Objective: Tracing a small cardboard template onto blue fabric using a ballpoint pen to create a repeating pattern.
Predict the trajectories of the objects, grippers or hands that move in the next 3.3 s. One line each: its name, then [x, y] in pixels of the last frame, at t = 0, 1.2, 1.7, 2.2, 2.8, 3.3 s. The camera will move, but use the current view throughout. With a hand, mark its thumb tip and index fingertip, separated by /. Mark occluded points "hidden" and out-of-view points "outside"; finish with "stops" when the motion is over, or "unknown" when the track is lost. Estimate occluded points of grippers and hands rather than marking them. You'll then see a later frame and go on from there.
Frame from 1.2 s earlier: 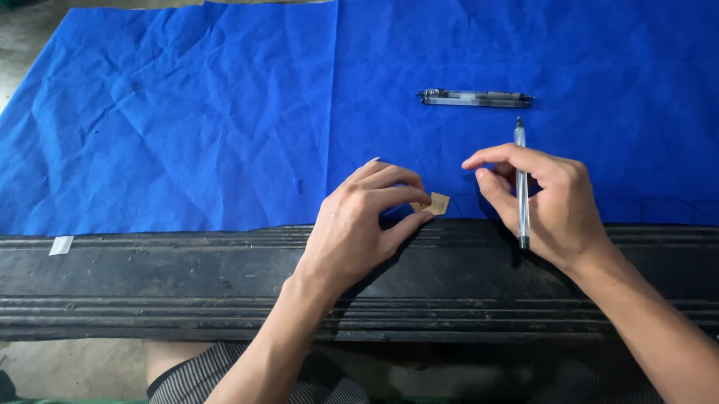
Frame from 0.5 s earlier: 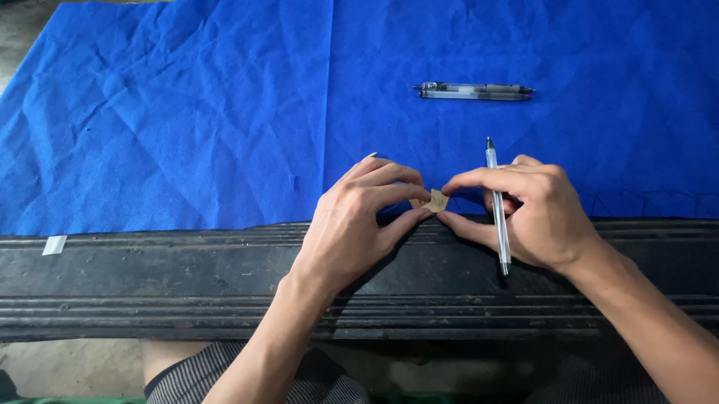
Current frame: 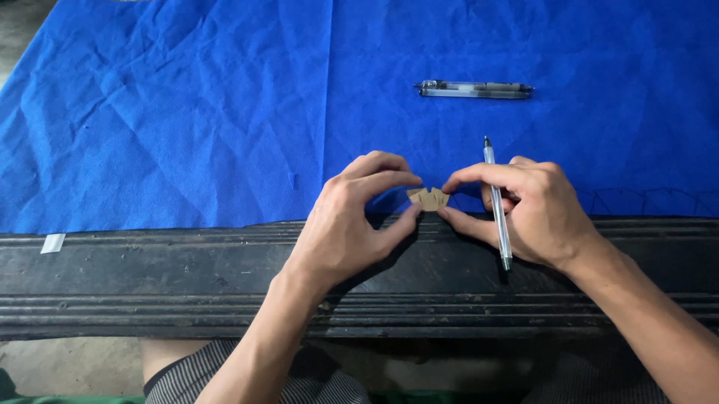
left hand: [418, 203]/[423, 184] [422, 205]/[422, 189] [430, 204]/[434, 186] [434, 198]/[424, 201] [435, 197]/[428, 202] [434, 197]/[432, 201]

